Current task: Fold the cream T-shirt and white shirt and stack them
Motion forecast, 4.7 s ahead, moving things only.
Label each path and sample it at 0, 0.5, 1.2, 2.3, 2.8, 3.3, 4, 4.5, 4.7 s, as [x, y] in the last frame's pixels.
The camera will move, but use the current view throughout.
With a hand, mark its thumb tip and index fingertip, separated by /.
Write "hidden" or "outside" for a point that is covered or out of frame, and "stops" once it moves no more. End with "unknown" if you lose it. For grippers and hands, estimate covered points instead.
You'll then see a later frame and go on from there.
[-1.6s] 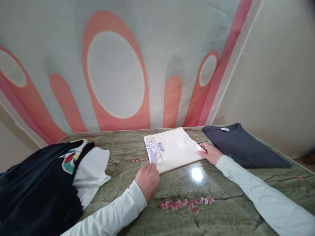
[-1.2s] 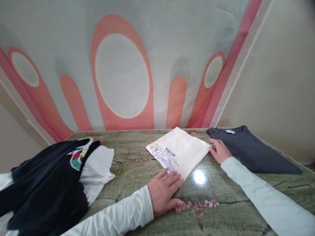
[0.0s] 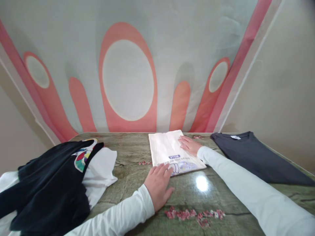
cream printed T-shirt: [173, 151] [172, 149] [176, 148] [181, 149] stops
left hand: [173, 191]/[174, 172] [170, 187]/[170, 172] [169, 176]/[173, 168] [156, 154]/[158, 149] [156, 152]/[152, 152] [154, 153]/[151, 154] [154, 152]/[151, 154] [150, 149]/[149, 151] [153, 151]/[151, 153]
right hand: [182, 147]/[179, 141] [193, 153]/[193, 145] [203, 143]/[202, 139] [207, 171]/[202, 167] [207, 171]/[203, 167] [204, 170]/[203, 168] [207, 170]/[202, 166] [209, 172]/[204, 168] [210, 172]/[204, 168]

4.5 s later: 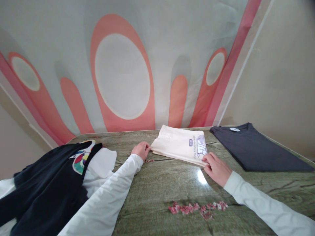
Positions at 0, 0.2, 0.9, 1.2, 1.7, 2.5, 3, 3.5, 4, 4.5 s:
cream printed T-shirt: [180, 144] [181, 145] [181, 145] [181, 145] [183, 147] [185, 150] [184, 151] [186, 150] [186, 155] [181, 160]
left hand: [150, 147]/[148, 149] [153, 149]/[151, 151] [154, 150]/[152, 151] [157, 149]/[156, 144] [158, 155]/[161, 154] [174, 169]/[172, 153] unknown
right hand: [209, 165]/[204, 162] [210, 166]/[205, 162] [212, 164]/[207, 160] [209, 162]/[206, 157] [215, 161]/[209, 153] [210, 174]/[202, 163] [198, 160]/[194, 148] [201, 155]/[202, 144] [198, 171]/[203, 157] [196, 174]/[190, 167]

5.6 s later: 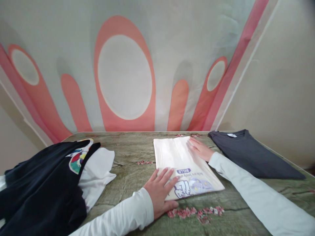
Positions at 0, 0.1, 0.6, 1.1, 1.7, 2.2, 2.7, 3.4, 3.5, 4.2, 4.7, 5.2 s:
cream printed T-shirt: [181, 163] [180, 162] [182, 161] [182, 162] [182, 161] [181, 158] [195, 154] [188, 163] [188, 163] [177, 168] stops
left hand: [179, 206]/[178, 178] [177, 204]/[178, 178] [182, 217]/[180, 184] [174, 203]/[174, 181] [169, 188]/[176, 181] [163, 165]/[163, 154] [158, 123]/[158, 122] [156, 151]/[149, 154] [155, 156]/[147, 159] [152, 140]/[152, 137] [154, 141]/[153, 141] [154, 141]/[153, 141]
right hand: [191, 148]/[188, 141] [193, 158]/[188, 149] [202, 158]/[198, 150] [201, 158]/[200, 152] [204, 199]/[187, 177] [204, 176]/[192, 169] [216, 150]/[207, 145] [211, 159]/[209, 156] [215, 156]/[215, 152] [212, 195]/[212, 186] [189, 139]/[189, 140] [189, 142]/[189, 142]

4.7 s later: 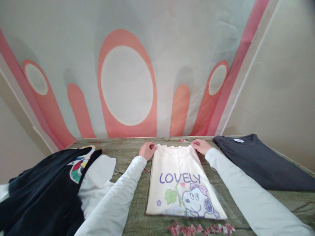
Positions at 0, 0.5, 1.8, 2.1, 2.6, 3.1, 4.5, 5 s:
cream printed T-shirt: [180, 178] [180, 177] [177, 165] stops
left hand: [156, 147]/[155, 147] [156, 147]/[155, 147] [202, 211]/[205, 184] [201, 207]/[200, 180] [209, 223]/[210, 193] [213, 217]/[205, 192] [204, 200]/[201, 179] [205, 201]/[202, 181]
right hand: [193, 145]/[192, 145] [192, 147]/[192, 148] [196, 142]/[194, 141] [193, 159]/[186, 153] [199, 160]/[196, 151] [201, 157]/[200, 157] [199, 153]/[200, 152] [203, 155]/[202, 152]

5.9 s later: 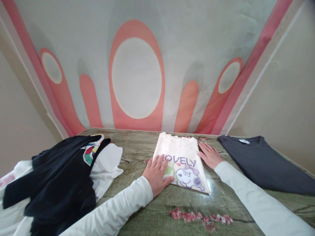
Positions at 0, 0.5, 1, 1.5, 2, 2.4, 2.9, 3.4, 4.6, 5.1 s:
left hand: [173, 179]/[170, 160] [186, 200]/[187, 176] [193, 206]/[192, 185] [207, 185]/[204, 174] [207, 186]/[204, 176] [207, 187]/[204, 175] [208, 190]/[206, 173] [209, 191]/[207, 174] [158, 148]/[155, 151] [158, 145]/[157, 147]
right hand: [198, 153]/[197, 145] [205, 150]/[203, 146] [202, 153]/[201, 153] [202, 151]/[202, 149] [201, 149]/[199, 149] [198, 152]/[194, 147] [199, 157]/[198, 145] [200, 154]/[199, 146] [199, 157]/[203, 160] [199, 158]/[203, 160]

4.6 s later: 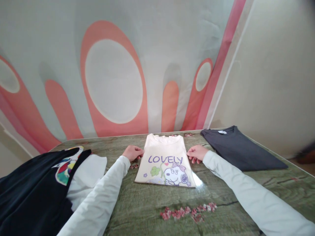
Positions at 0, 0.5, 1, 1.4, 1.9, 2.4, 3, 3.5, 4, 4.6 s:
left hand: [145, 152]/[143, 156] [145, 149]/[145, 151] [147, 152]/[145, 150] [146, 151]/[145, 150] [144, 151]/[144, 149] [145, 147]/[144, 149] [146, 146]/[145, 148] [144, 146]/[144, 148] [146, 147]/[145, 150] [144, 152]/[143, 152]

